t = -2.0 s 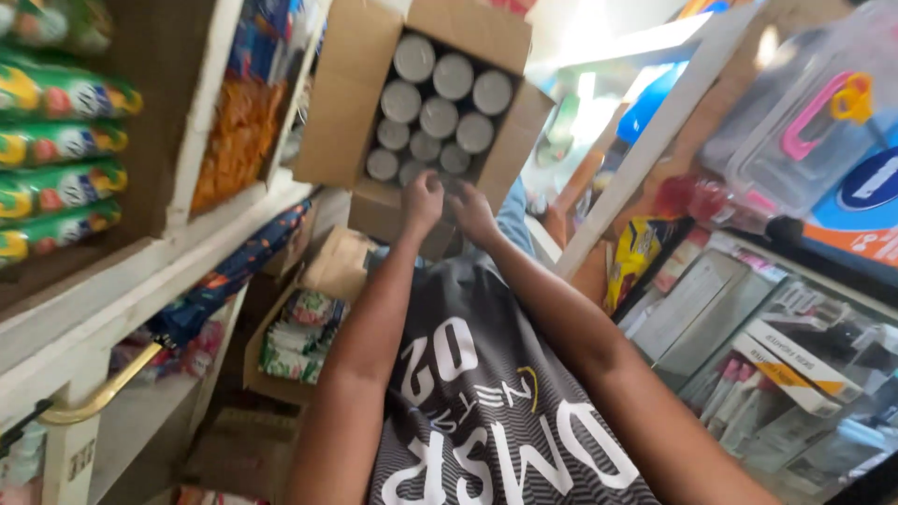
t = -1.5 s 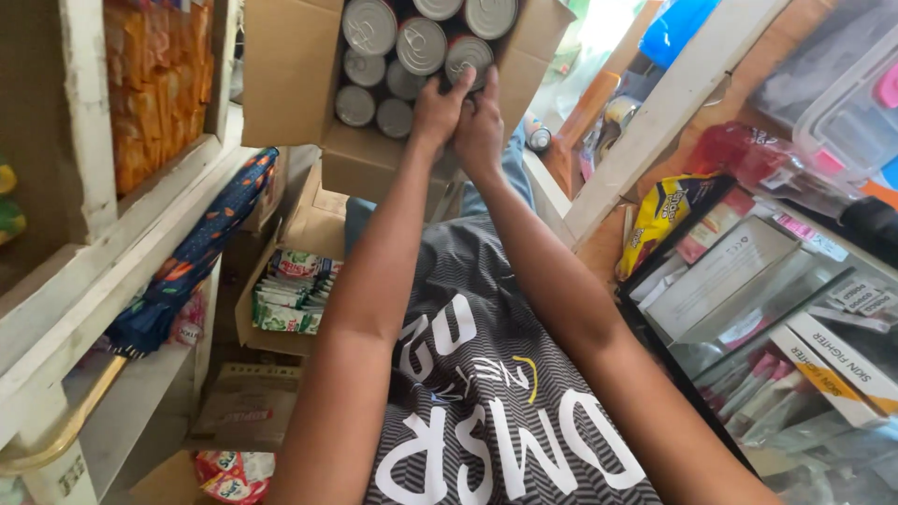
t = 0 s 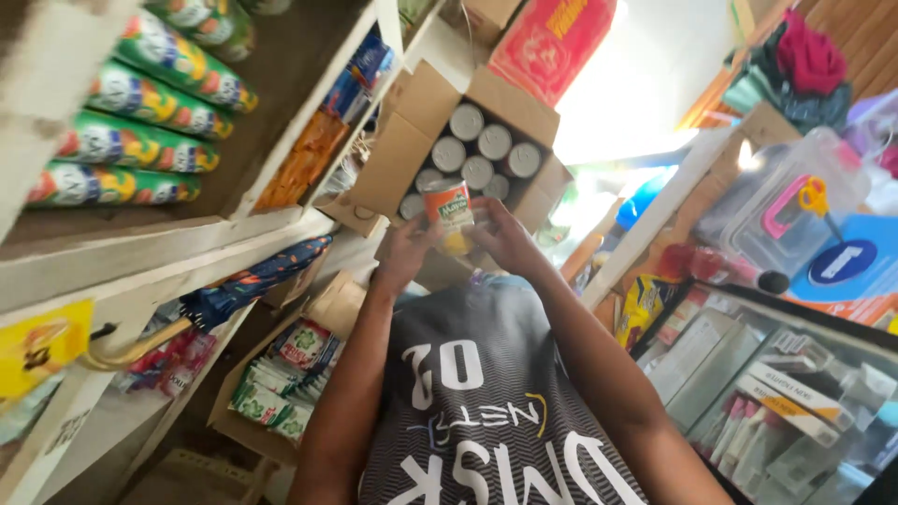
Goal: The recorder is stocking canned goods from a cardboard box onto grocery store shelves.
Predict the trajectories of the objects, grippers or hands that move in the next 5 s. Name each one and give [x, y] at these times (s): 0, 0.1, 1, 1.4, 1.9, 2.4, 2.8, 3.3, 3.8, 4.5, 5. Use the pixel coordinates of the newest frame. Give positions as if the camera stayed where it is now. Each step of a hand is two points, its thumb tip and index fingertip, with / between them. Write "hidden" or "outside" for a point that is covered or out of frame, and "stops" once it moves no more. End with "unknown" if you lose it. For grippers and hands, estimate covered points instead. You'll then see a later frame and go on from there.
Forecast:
orange and yellow Mayon corn can: [450, 215] [445, 219] [251, 59] outside hidden hidden hidden hidden hidden hidden hidden
orange and yellow Mayon corn can: [477, 173] [477, 173] [477, 173] [477, 173] [477, 173] [477, 173] [477, 173] [477, 173] [477, 173] [477, 173] [463, 187]
left hand: [442, 230]/[442, 212] [438, 232]/[436, 208] [294, 119]/[209, 24] outside unknown
right hand: [468, 232]/[470, 207] [464, 231]/[466, 204] [326, 70]/outside outside unknown

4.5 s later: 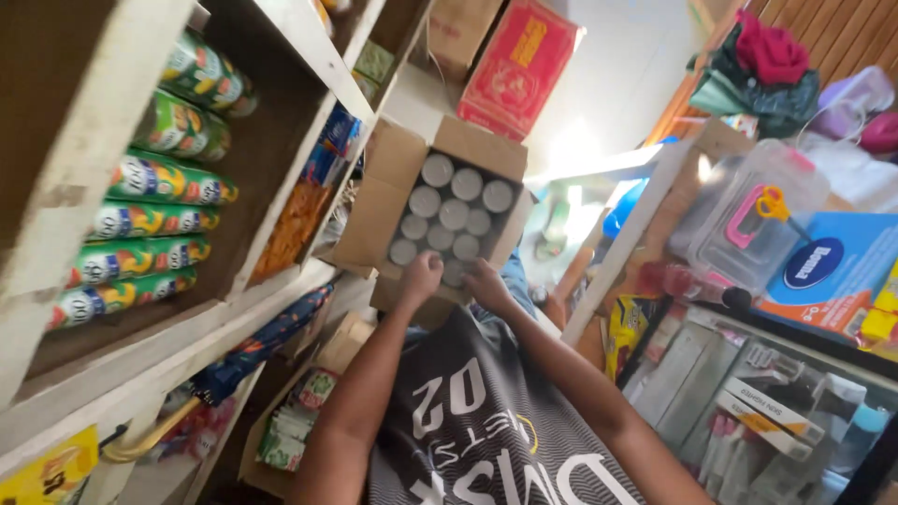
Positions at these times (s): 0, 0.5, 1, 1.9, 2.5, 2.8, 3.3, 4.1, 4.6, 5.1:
orange and yellow Mayon corn can: [453, 215] [444, 224] [442, 230] [429, 244] [338, 198] [236, 155] outside outside outside outside
left hand: [440, 260]/[436, 253] [443, 245]/[426, 228] [448, 257]/[431, 234] [424, 271]/[414, 245] [344, 260]/[309, 220] [259, 251]/[192, 214] outside outside outside outside
right hand: [461, 274]/[463, 266] [451, 250]/[468, 225] [458, 255]/[463, 220] [443, 258]/[437, 228] [365, 241]/[338, 183] [259, 242]/[202, 155] outside outside outside outside

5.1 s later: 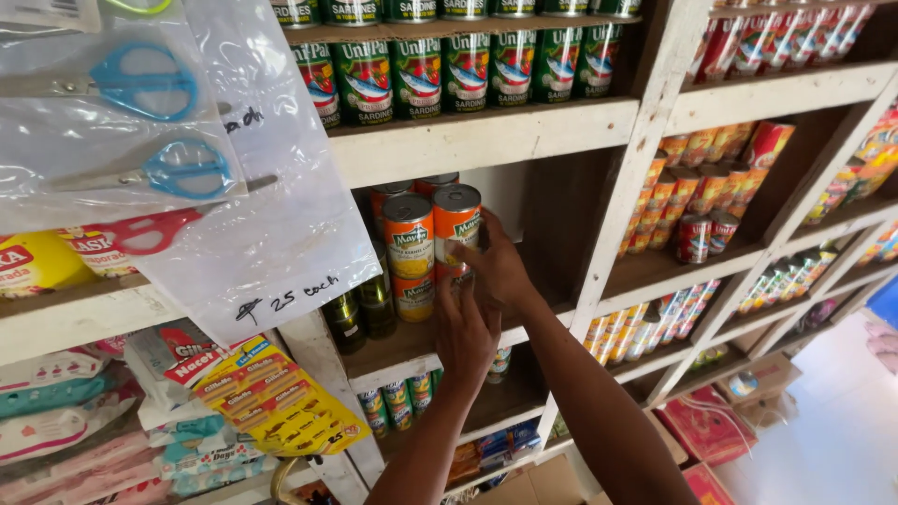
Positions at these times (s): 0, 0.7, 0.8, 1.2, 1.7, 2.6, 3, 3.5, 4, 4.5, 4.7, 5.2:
orange and yellow Mayon corn can: [457, 224] [467, 241] stops
orange and yellow Mayon corn can: outside outside outside outside outside outside outside outside [542, 474] [528, 327] [518, 297] [493, 275]
left hand: [491, 301]/[468, 277] outside outside outside outside outside outside outside outside/[526, 462] [543, 365]/[510, 323] [529, 327]/[499, 288] [510, 324]/[497, 300]
right hand: [452, 246]/[469, 212] outside outside outside outside outside outside outside [547, 501]/[548, 468] [540, 359]/[550, 311] [524, 323]/[532, 278] [500, 299]/[514, 265]

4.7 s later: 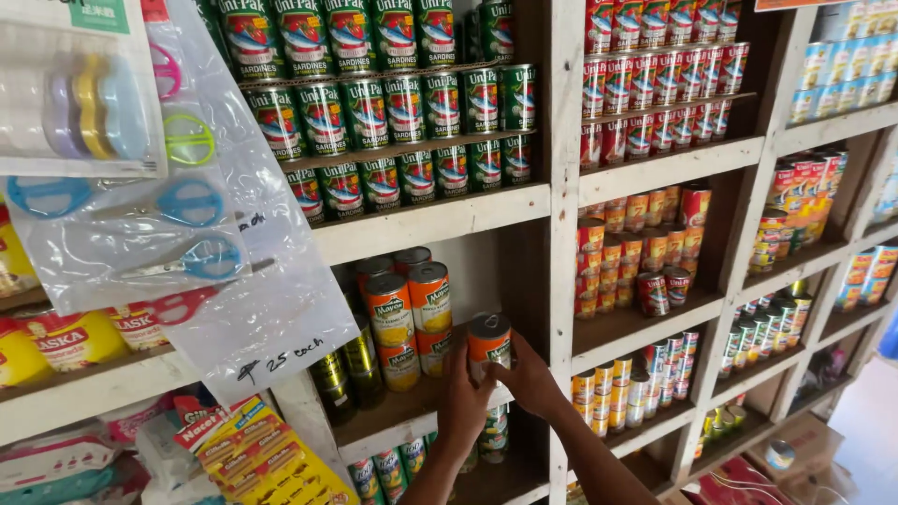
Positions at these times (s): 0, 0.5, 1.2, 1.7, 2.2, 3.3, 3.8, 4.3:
orange and yellow Mayon corn can: [490, 349] [474, 332] [454, 317] [447, 313] [450, 310] [450, 309] [462, 310] [462, 310]
left hand: [496, 372]/[466, 338] [484, 376]/[470, 354] [492, 366]/[483, 366] [493, 367]/[485, 373] [494, 366]/[487, 369] [491, 370]/[483, 377] [508, 405]/[506, 399] outside
right hand: [489, 367]/[495, 327] [474, 353]/[486, 322] [456, 338]/[467, 302] [449, 334]/[456, 299] [447, 334]/[457, 296] [448, 346]/[458, 303] outside outside

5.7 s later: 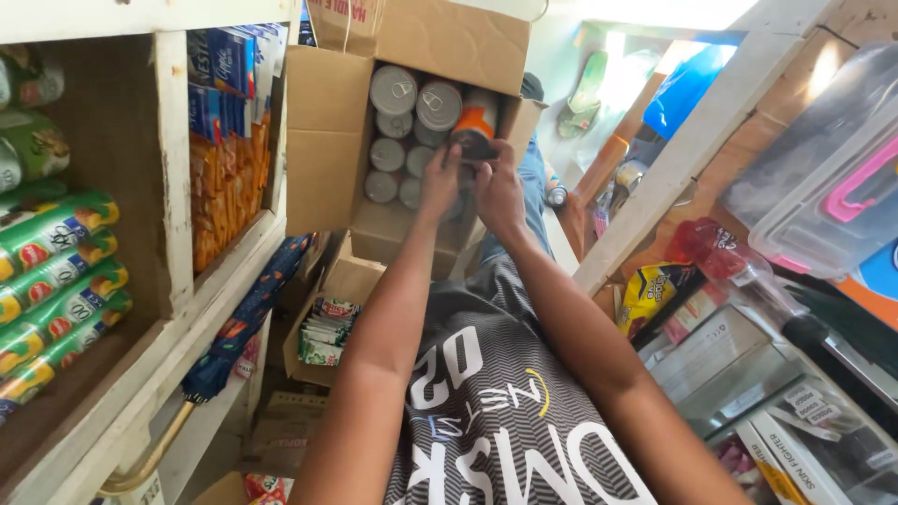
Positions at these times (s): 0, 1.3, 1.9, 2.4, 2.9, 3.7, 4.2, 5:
orange and yellow Mayon corn can: [474, 126] [409, 263] [388, 291] [333, 331] [276, 415] [291, 350] [214, 466] hidden
left hand: [457, 146]/[459, 142] [396, 207]/[400, 187] [382, 256]/[377, 217] [332, 283]/[319, 234] [290, 342]/[272, 278] [274, 264]/[283, 235] [252, 313]/[240, 273] unknown
right hand: [483, 166]/[494, 138] [423, 246]/[425, 221] [419, 253]/[413, 220] [379, 265]/[366, 223] [348, 307]/[328, 246] [349, 273]/[346, 258] [294, 353]/[251, 286] unknown

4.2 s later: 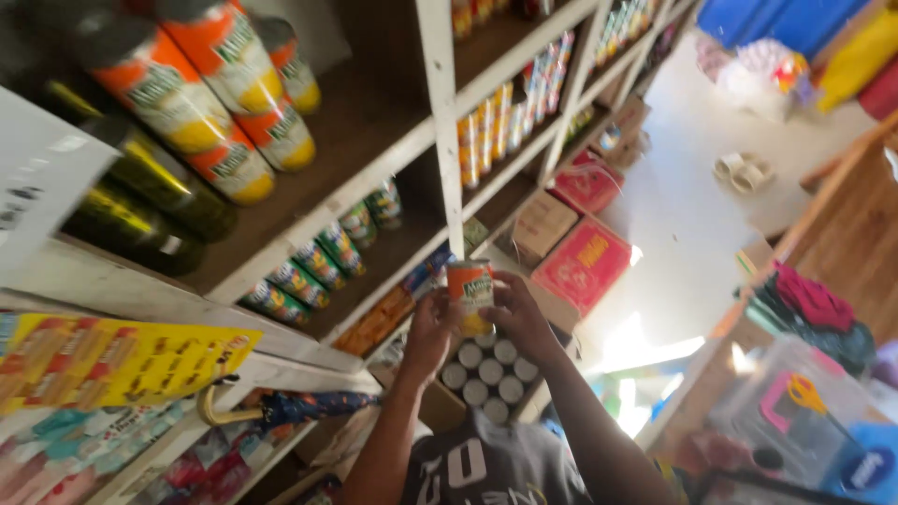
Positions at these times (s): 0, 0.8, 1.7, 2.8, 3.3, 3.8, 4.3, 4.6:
orange and yellow Mayon corn can: [471, 296] [366, 103] [273, 6] outside outside hidden hidden hidden
left hand: [458, 305]/[456, 294] [383, 135]/[344, 111] [374, 113]/[314, 74] [386, 116]/[335, 76] [435, 201]/[436, 192] [495, 390]/[493, 387] [519, 364]/[502, 348] [521, 358]/[507, 337]
right hand: [485, 313]/[488, 276] [385, 128]/[380, 62] [269, 35]/outside [327, 98]/[326, 44] [497, 403]/[496, 397] [496, 419]/[500, 408] [528, 365]/[543, 352] [533, 357]/[535, 340]

